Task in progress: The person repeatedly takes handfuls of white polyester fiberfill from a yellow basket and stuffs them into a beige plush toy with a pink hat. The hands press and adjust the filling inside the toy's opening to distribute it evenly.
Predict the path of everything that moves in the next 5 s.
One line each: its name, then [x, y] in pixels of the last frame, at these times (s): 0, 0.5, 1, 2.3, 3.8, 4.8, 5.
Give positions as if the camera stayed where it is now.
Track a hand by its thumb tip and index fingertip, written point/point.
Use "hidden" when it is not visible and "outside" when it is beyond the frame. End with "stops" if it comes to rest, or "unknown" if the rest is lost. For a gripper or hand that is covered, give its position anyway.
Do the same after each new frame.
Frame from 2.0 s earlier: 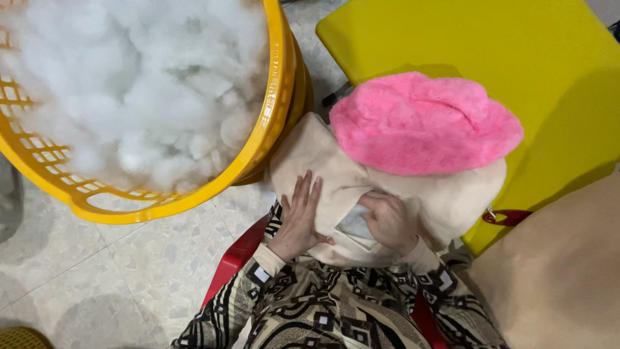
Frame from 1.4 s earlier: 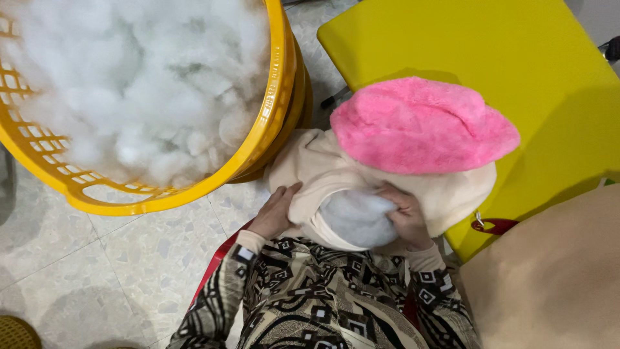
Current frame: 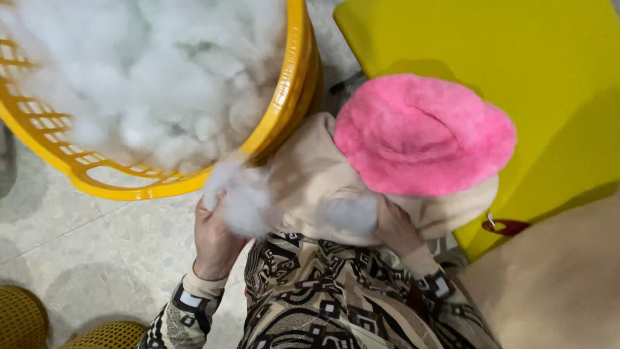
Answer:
handful of white fiberfill: [240, 199] [272, 185] [46, 214] [221, 43] [221, 79] [197, 15] hidden
left hand: [228, 197]/[242, 184] [267, 199]/[267, 168] outside/[22, 192] [36, 178]/[21, 176] [218, 105]/[188, 60] [116, 155]/[106, 137] [113, 158]/[98, 142]
right hand: [378, 221]/[378, 193] [291, 203]/[290, 164] [212, 41]/[181, 8] [214, 28]/[222, 21] [210, 83]/[205, 41] outside/[183, 2] outside

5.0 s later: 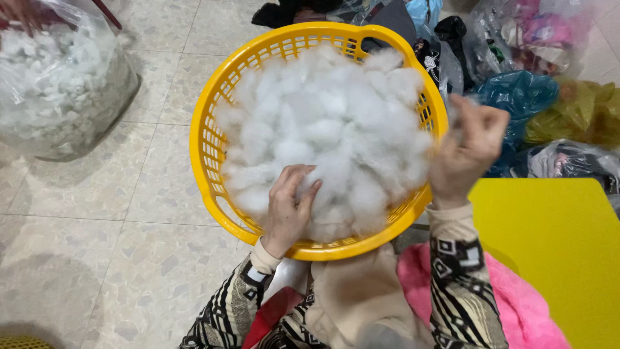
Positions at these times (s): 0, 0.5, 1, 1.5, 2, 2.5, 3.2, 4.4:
beige plush toy with pink hat: [412, 301] [412, 301] [412, 301] [412, 301] [412, 301] [412, 301] [449, 307] [443, 310]
left hand: [315, 183]/[314, 168] [296, 171]/[297, 167] [299, 167]/[304, 175] [329, 177]/[336, 124] [311, 176]/[328, 152] [319, 146]/[328, 108] outside/[404, 288] outside/[411, 293]
right hand: [449, 123]/[453, 102] [351, 171]/[364, 148] [373, 183]/[366, 169] [342, 162]/[362, 117] [331, 169]/[347, 139] [368, 148]/[389, 92] [396, 346]/[420, 327] outside/[442, 340]

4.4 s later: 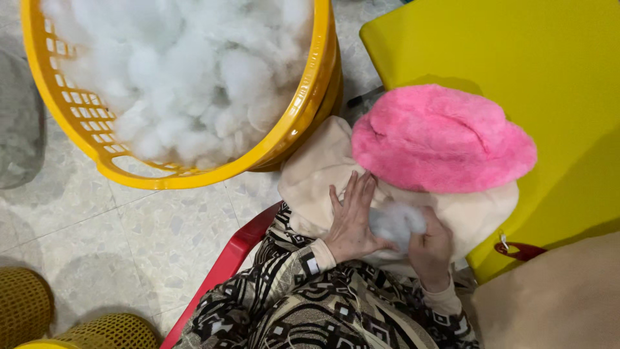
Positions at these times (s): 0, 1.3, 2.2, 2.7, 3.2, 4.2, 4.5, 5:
beige plush toy with pink hat: [407, 179] [367, 184] stops
handful of white fiberfill: [399, 223] [347, 132] [264, 89] [275, 19] [264, 5] [299, 2] [281, 27] [284, 32]
left hand: [395, 248]/[370, 176] [161, 157]/[162, 149] [68, 49]/[56, 41] [255, 108]/[250, 59] [191, 77]/[147, 21] [287, 113]/[308, 78] [241, 74]/[234, 15] [143, 31]/[135, 31]
right hand: [415, 218]/[411, 210] [333, 131]/[337, 116] [258, 93]/[256, 80] [257, 34]/[268, 16] outside [292, 18]/outside [276, 25]/[287, 2] [320, 17]/[314, 22]

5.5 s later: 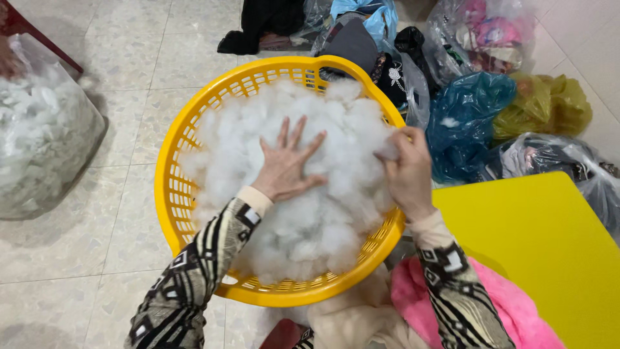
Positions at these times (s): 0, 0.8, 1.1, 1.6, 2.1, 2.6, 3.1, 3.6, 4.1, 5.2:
beige plush toy with pink hat: [417, 310] [417, 310] [417, 310] [417, 310] [417, 310] [417, 310] [423, 317] [418, 318] [418, 321] [430, 334]
handful of white fiberfill: [386, 147] [388, 170] [361, 201] hidden hidden hidden hidden hidden hidden hidden
handful of white fiberfill: hidden hidden hidden hidden hidden hidden hidden hidden outside [385, 335]
left hand: [321, 183]/[320, 137] [317, 188]/[316, 143] [349, 220]/[345, 183] [301, 212]/[301, 160] [291, 210]/[297, 181] [296, 183]/[307, 129] outside/[366, 309] outside/[352, 311] outside outside/[396, 336]
right hand: [382, 155]/[391, 144] [388, 172]/[383, 164] [366, 205]/[364, 190] [347, 186]/[362, 145] [317, 203]/[321, 172] [439, 272]/[446, 234] outside [382, 339]/[380, 328] [397, 344]/[396, 334] outside/[402, 313]

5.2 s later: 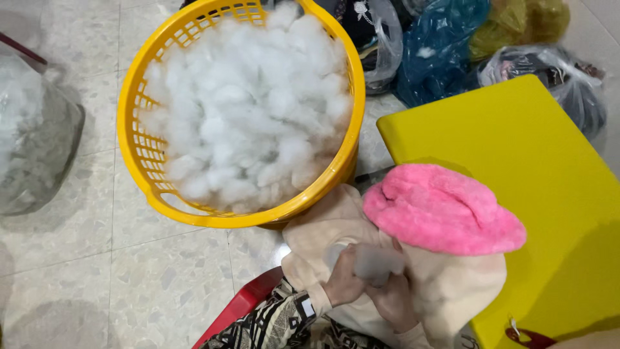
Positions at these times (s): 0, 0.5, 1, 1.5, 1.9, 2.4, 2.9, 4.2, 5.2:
beige plush toy with pink hat: [407, 247] [407, 247] [405, 256] [379, 247] stops
handful of white fiberfill: [370, 262] [384, 282] [252, 168] [287, 198] [248, 198] [291, 174] [302, 158] [351, 145] [314, 151]
left hand: [372, 276]/[378, 259] [370, 287]/[377, 273] [268, 171]/[254, 147] [263, 178]/[275, 157] [213, 205]/[215, 169] [111, 120]/[112, 119] [189, 166]/[186, 146] [306, 152]/[306, 123] [236, 173]/[247, 151]
right hand: [359, 283]/[386, 241] [372, 271]/[393, 240] [372, 265]/[388, 235] [309, 223]/[289, 215] [287, 189]/[274, 169] [295, 175]/[294, 159] [304, 158]/[302, 135] [353, 148]/[360, 124] [382, 127]/[381, 105]

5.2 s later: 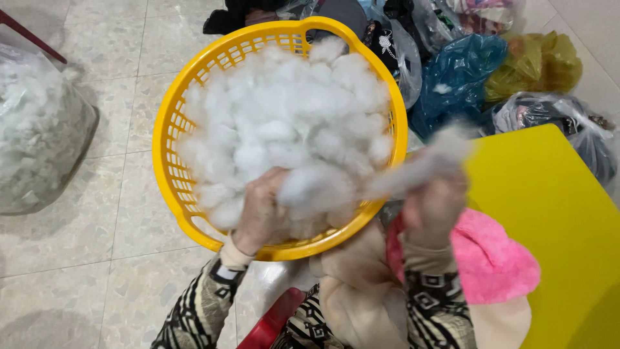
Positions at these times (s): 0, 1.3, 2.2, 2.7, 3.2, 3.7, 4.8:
handful of white fiberfill: [363, 182] [268, 179] [368, 185] [369, 170] [309, 200] [287, 218] [288, 196]
left hand: [283, 195]/[298, 175] [247, 197]/[228, 184] [268, 182]/[253, 148] [303, 228]/[304, 197] [312, 229]/[285, 181] [249, 186]/[255, 182] [210, 185]/[209, 189]
right hand: [430, 166]/[433, 146] [335, 161]/[340, 136] [377, 180]/[379, 166] [361, 180]/[390, 139] [309, 222]/[324, 183] [325, 232]/[315, 225] [332, 197]/[327, 186]

